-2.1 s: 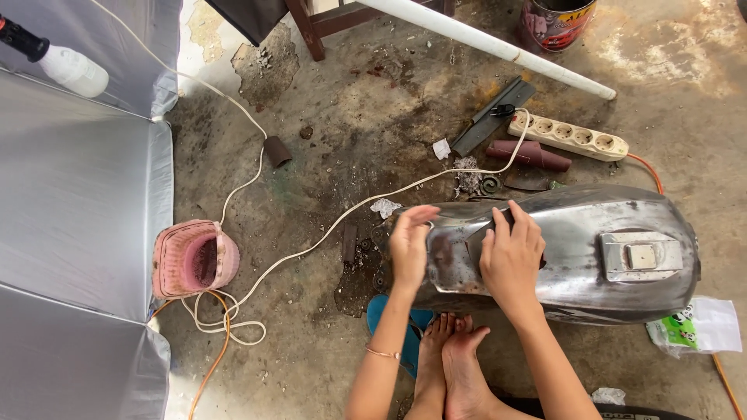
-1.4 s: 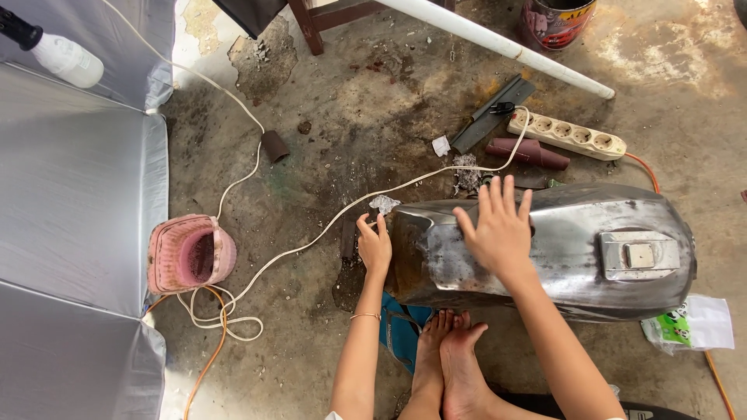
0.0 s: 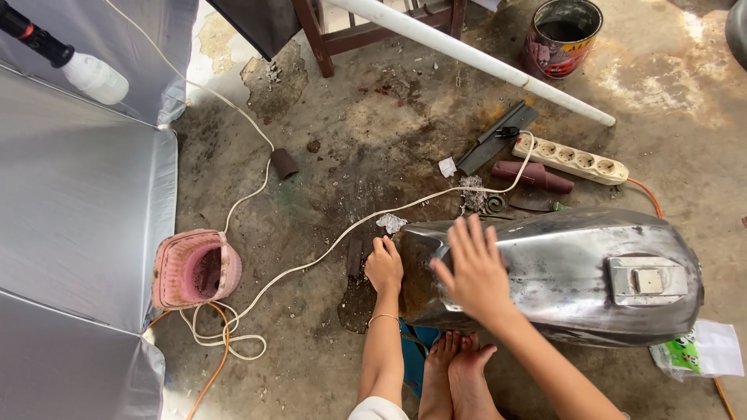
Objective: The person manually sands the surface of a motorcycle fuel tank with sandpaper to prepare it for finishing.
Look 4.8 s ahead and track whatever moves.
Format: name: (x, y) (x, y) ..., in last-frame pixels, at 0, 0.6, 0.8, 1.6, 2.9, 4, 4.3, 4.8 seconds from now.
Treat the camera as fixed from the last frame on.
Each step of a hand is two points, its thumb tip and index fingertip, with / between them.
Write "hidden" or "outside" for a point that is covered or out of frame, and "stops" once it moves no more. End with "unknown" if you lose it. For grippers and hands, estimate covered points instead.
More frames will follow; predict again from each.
dark sandpaper sheet: hidden (528, 233) (517, 241) (481, 269) hidden hidden hidden (494, 276)
right hand: (430, 260)/(451, 232) (460, 257)/(480, 228) (478, 248)/(493, 219) (492, 224)/(511, 213) (483, 225)/(504, 212) (432, 277)/(454, 242) (477, 226)/(503, 209) (449, 267)/(470, 234)

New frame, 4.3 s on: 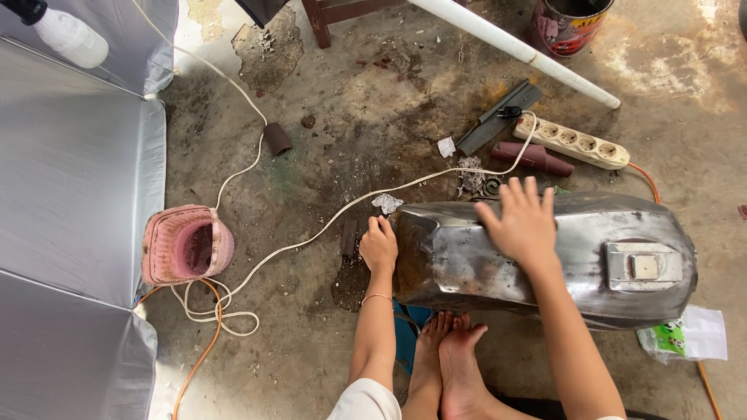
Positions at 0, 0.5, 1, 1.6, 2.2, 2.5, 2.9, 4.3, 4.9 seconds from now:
dark sandpaper sheet: hidden (492, 255) (500, 249) (513, 235) (519, 237) (491, 259) (487, 243) (484, 256) (497, 247)
right hand: (476, 205)/(503, 188) (446, 246)/(469, 213) (455, 232)/(478, 205) (469, 215)/(489, 198) (477, 215)/(493, 198) (450, 246)/(461, 217) (444, 226)/(460, 204) (441, 249)/(454, 216) (454, 231)/(467, 206)

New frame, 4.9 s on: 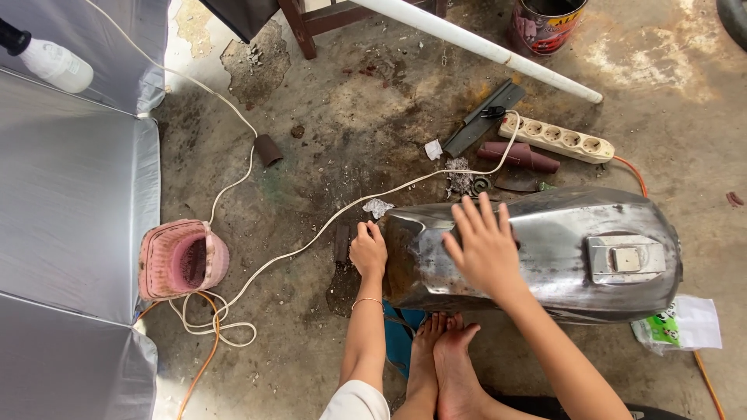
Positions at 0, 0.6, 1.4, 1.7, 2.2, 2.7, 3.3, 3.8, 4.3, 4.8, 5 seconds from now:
dark sandpaper sheet: (484, 247) (496, 232) (483, 242) (469, 259) (478, 252) (510, 234) (510, 242) (503, 259) (517, 226) (516, 228) (520, 232)
right hand: (441, 233)/(453, 208) (455, 215)/(470, 199) (440, 225)/(456, 202) (428, 252)/(440, 217) (438, 233)/(462, 205) (468, 212)/(498, 190) (469, 220)/(497, 197) (462, 239)/(486, 210) (478, 211)/(503, 195) (475, 211)/(496, 194) (480, 214)/(496, 196)

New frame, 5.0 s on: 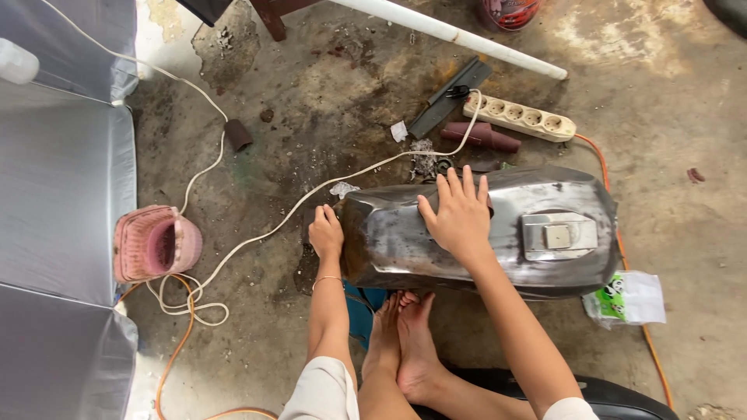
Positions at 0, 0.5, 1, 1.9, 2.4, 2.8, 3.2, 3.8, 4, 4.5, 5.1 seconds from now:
dark sandpaper sheet: (461, 213) (460, 216) (436, 237) (463, 207) (443, 240) (488, 203) (450, 240) (459, 229) (448, 240) (468, 208) (473, 198)
right hand: (421, 197)/(441, 179) (420, 199)/(440, 182) (398, 225)/(411, 193) (422, 189)/(445, 174) (406, 222)/(423, 194) (447, 180)/(469, 171) (415, 219)/(438, 191) (424, 203)/(457, 172) (413, 225)/(445, 188) (422, 183)/(460, 171) (429, 178)/(462, 166)

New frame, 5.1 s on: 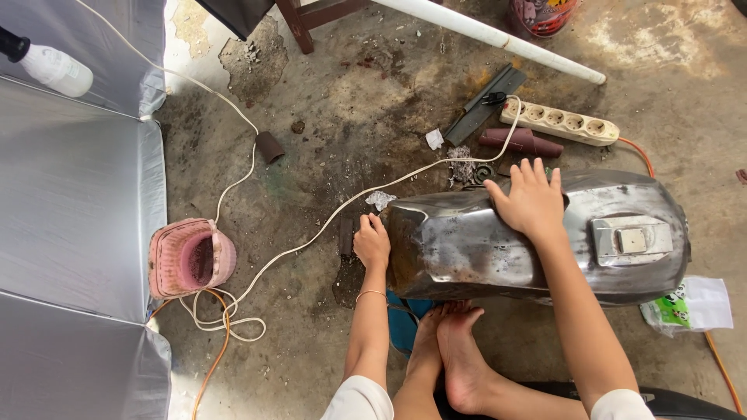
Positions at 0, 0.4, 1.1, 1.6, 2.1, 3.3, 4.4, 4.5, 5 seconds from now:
dark sandpaper sheet: (532, 202) (498, 246) (505, 229) (519, 203) (493, 248) (523, 204) (556, 211) (552, 212) (504, 253)
right hand: (485, 183)/(516, 169) (452, 229)/(480, 194) (458, 208)/(487, 182) (475, 188)/(499, 173) (446, 239)/(466, 202) (478, 183)/(505, 175) (511, 180)/(534, 178) (508, 184)/(531, 179) (459, 238)/(481, 204)

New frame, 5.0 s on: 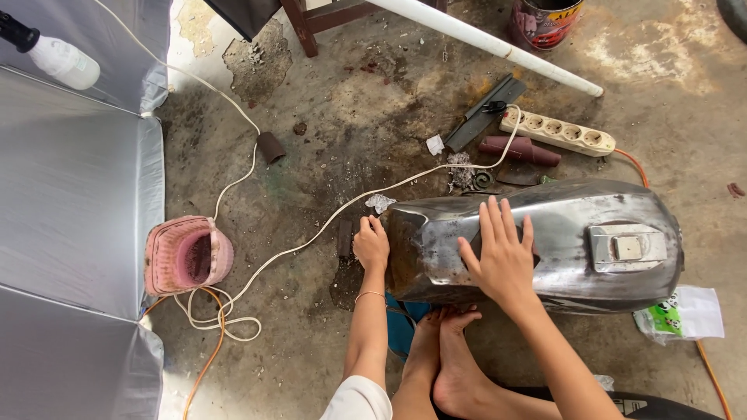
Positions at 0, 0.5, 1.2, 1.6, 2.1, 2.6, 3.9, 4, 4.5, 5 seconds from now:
dark sandpaper sheet: (503, 254) (527, 214) (491, 260) (497, 239) (499, 206) (478, 248) (488, 257) (491, 254) (520, 213) (519, 221)
right hand: (460, 239)/(482, 206) (485, 191)/(506, 183) (449, 248)/(465, 215) (454, 221)/(473, 196) (455, 195)/(473, 186) (437, 232)/(463, 200) (445, 245)/(469, 211) (448, 241)/(474, 207) (480, 189)/(510, 174) (480, 198)/(511, 175)

